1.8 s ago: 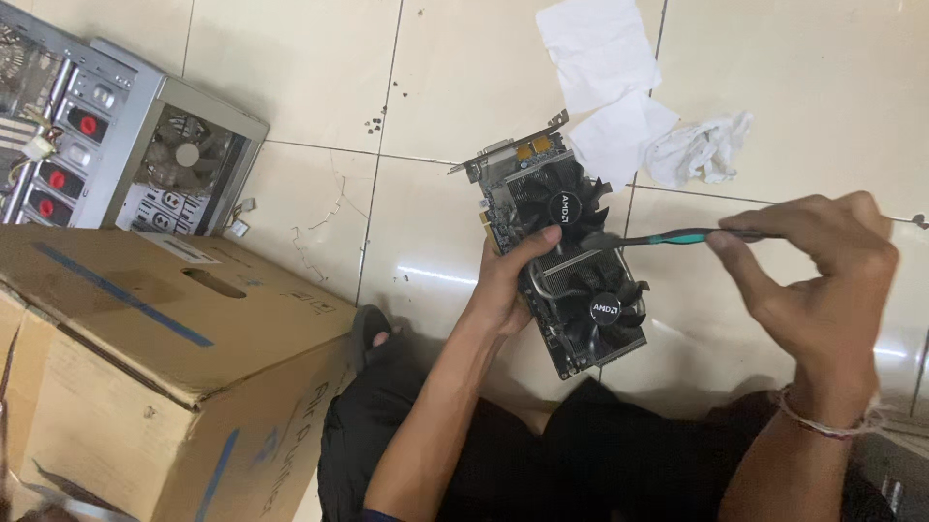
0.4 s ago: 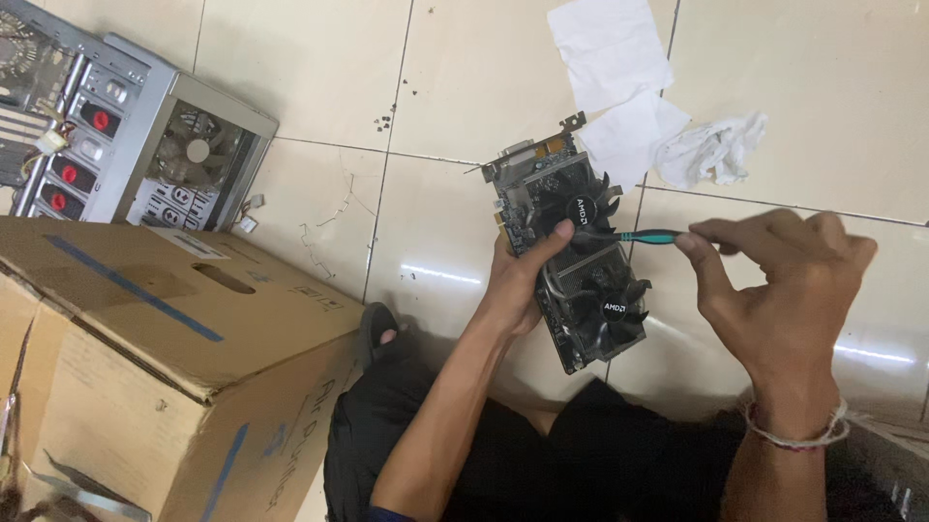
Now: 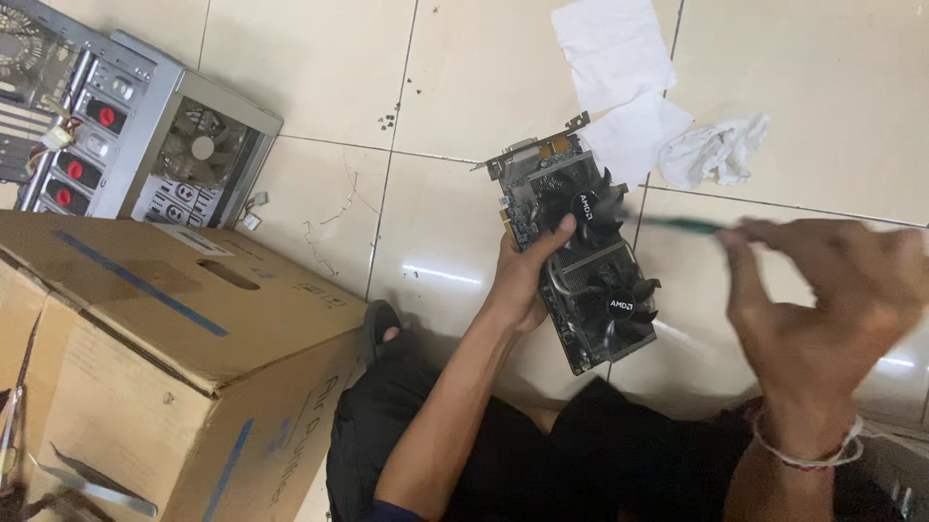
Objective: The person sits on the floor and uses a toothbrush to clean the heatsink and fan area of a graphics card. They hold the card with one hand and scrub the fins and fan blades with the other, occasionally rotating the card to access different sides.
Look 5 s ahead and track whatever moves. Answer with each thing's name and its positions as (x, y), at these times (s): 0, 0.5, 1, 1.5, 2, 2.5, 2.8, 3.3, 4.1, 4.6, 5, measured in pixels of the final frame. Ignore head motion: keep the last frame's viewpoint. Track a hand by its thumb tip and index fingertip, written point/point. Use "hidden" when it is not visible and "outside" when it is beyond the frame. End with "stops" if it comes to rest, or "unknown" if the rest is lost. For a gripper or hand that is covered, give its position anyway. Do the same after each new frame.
black and teal toothbrush: (711, 228) (683, 245) (697, 240) (685, 231) (701, 254) (722, 233) (681, 231) (669, 247) (675, 235) (669, 238) (667, 256)
left hand: (571, 227)/(564, 216) (561, 223)/(564, 213) (545, 236)/(559, 228) (551, 237)/(558, 219) (552, 240)/(554, 225) (563, 250)/(557, 231) (565, 250)/(559, 232) (564, 247)/(555, 229) (563, 249)/(556, 230) (577, 255)/(567, 228) (578, 249)/(562, 226)
right hand: (727, 224)/(743, 239) (694, 246)/(714, 254) (709, 238)/(724, 255) (694, 225)/(710, 238) (721, 248)/(731, 266) (741, 231)/(761, 239) (689, 225)/(708, 237) (683, 247)/(697, 255) (685, 229)/(707, 241) (679, 234)/(700, 249) (682, 255)/(697, 265)

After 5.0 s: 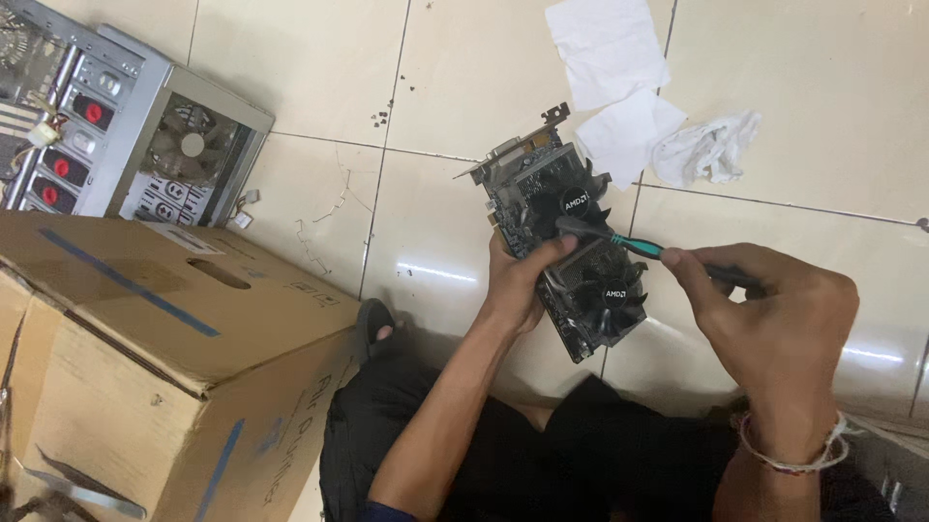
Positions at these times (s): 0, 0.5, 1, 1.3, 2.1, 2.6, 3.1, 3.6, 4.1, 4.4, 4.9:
black and teal toothbrush: (660, 254) (661, 240) (665, 244) (648, 234) (681, 249) (671, 243) (666, 265) (700, 248) (681, 242) (698, 251) (663, 270)
left hand: (572, 247)/(556, 223) (555, 237)/(549, 222) (558, 234)/(557, 216) (552, 231)/(550, 212) (569, 244)/(562, 222) (575, 247)/(565, 222) (577, 257)/(571, 228) (554, 243)/(544, 229) (562, 244)/(548, 235) (559, 243)/(548, 229) (572, 249)/(563, 234)
right hand: (675, 253)/(690, 263) (674, 238)/(695, 255) (673, 241)/(697, 257) (663, 234)/(684, 239) (695, 253)/(710, 254) (683, 245)/(706, 253) (679, 270)/(697, 321) (718, 251)/(737, 287) (692, 242)/(719, 252) (712, 252)/(737, 263) (678, 273)/(702, 333)

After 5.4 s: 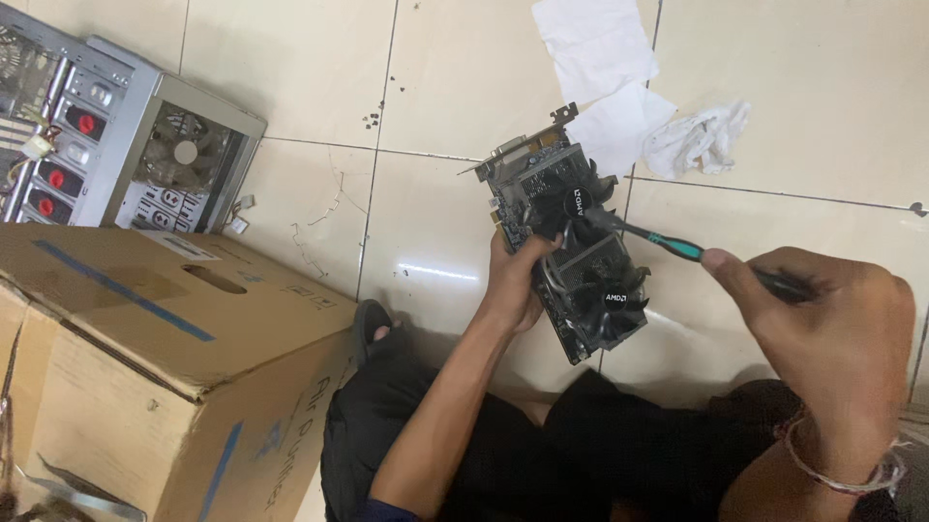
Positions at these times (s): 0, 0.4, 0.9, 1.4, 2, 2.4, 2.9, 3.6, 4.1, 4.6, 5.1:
black and teal toothbrush: (697, 254) (664, 244) (661, 256) (675, 236) (649, 255) (672, 268) (662, 246) (680, 250) (665, 250) (662, 251) (669, 276)
left hand: (559, 245)/(550, 237) (559, 246)/(558, 219) (551, 233)/(549, 223) (551, 236)/(542, 225) (562, 237)/(555, 223) (568, 243)/(558, 225) (561, 239)/(553, 220) (560, 247)/(547, 232) (566, 247)/(554, 229) (566, 244)/(559, 224) (570, 249)/(555, 232)
right hand: (718, 257)/(746, 298) (682, 249)/(712, 274) (676, 261)/(705, 292) (686, 237)/(714, 254) (664, 259)/(701, 304) (688, 273)/(714, 337) (676, 252)/(712, 273) (695, 254)/(726, 282) (681, 256)/(714, 276) (677, 255)/(714, 282) (682, 282)/(734, 352)

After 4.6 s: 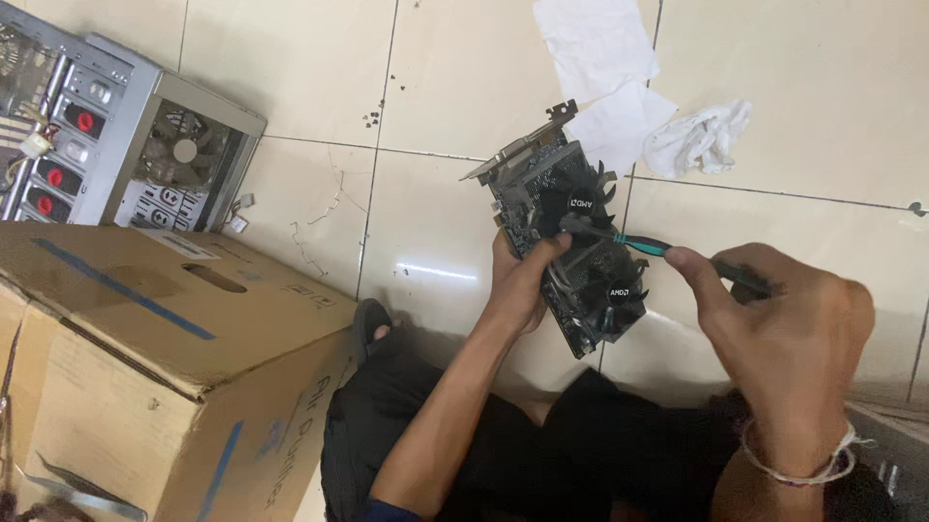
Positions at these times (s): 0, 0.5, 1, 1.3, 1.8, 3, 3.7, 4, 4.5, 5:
black and teal toothbrush: (663, 251) (670, 275) (673, 260) (667, 262) (662, 256) (700, 264) (670, 238) (661, 252) (648, 262) (676, 253)
right hand: (678, 255)/(715, 281) (683, 282)/(735, 352) (689, 265)/(726, 312) (680, 271)/(720, 316) (677, 264)/(710, 288) (716, 269)/(738, 293) (680, 243)/(705, 261) (670, 257)/(702, 270) (659, 266)/(683, 317) (692, 257)/(722, 305)

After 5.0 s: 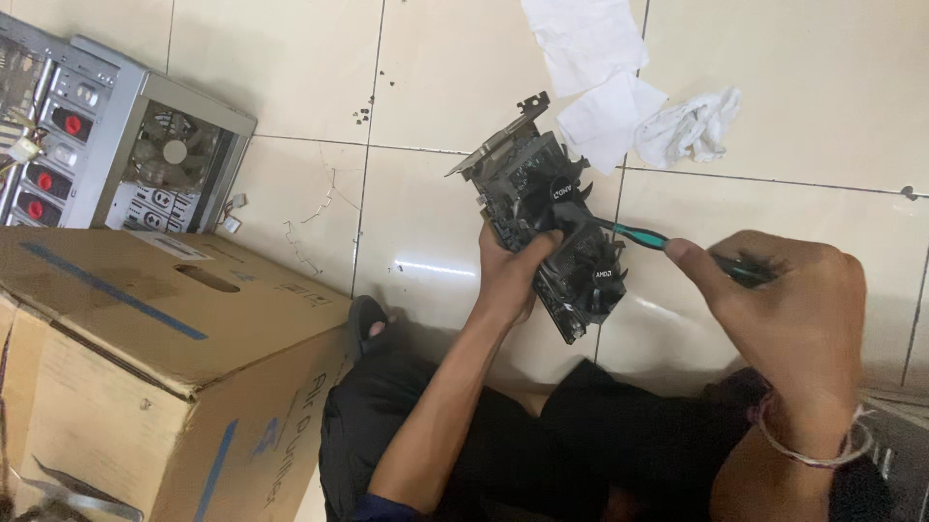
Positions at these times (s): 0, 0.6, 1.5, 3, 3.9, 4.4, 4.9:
left hand: (560, 239)/(536, 215) (569, 245)/(551, 217) (576, 239)/(552, 214) (587, 247)/(564, 208) (582, 244)/(563, 213) (572, 243)/(556, 213) (572, 249)/(552, 209)
right hand: (679, 246)/(709, 293) (675, 251)/(694, 269) (661, 243)/(684, 263) (688, 245)/(710, 264) (659, 247)/(689, 256) (679, 241)/(698, 260) (688, 239)/(709, 256)

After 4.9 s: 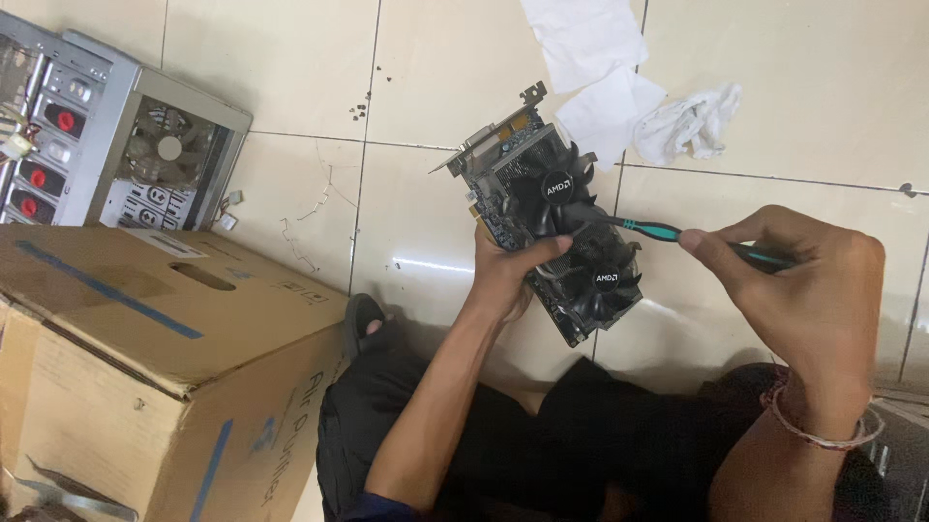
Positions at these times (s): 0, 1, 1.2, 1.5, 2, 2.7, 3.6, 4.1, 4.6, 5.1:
AMD dual-fan graphics card: (547, 220) (545, 219) (549, 220) (547, 219) (550, 222) (551, 221) (586, 259) (589, 262) (584, 263) (580, 267)
black and teal toothbrush: (676, 235) (669, 239) (659, 239) (688, 227) (652, 241) (660, 225) (726, 215) (731, 222) (763, 223) (763, 236)
left hand: (572, 247)/(552, 206) (556, 227)/(542, 197) (553, 226)/(540, 197) (557, 230)/(541, 203) (553, 229)/(540, 208) (570, 236)/(556, 204) (576, 299)/(572, 233) (580, 280)/(575, 228) (566, 288)/(573, 237) (561, 291)/(567, 248)
right hand: (688, 237)/(710, 254) (682, 238)/(711, 248) (669, 238)/(698, 247) (708, 224)/(731, 236) (662, 245)/(686, 258) (669, 228)/(695, 237) (737, 219)/(753, 224) (746, 224)/(754, 238) (779, 227)/(784, 227) (782, 240)/(787, 239)

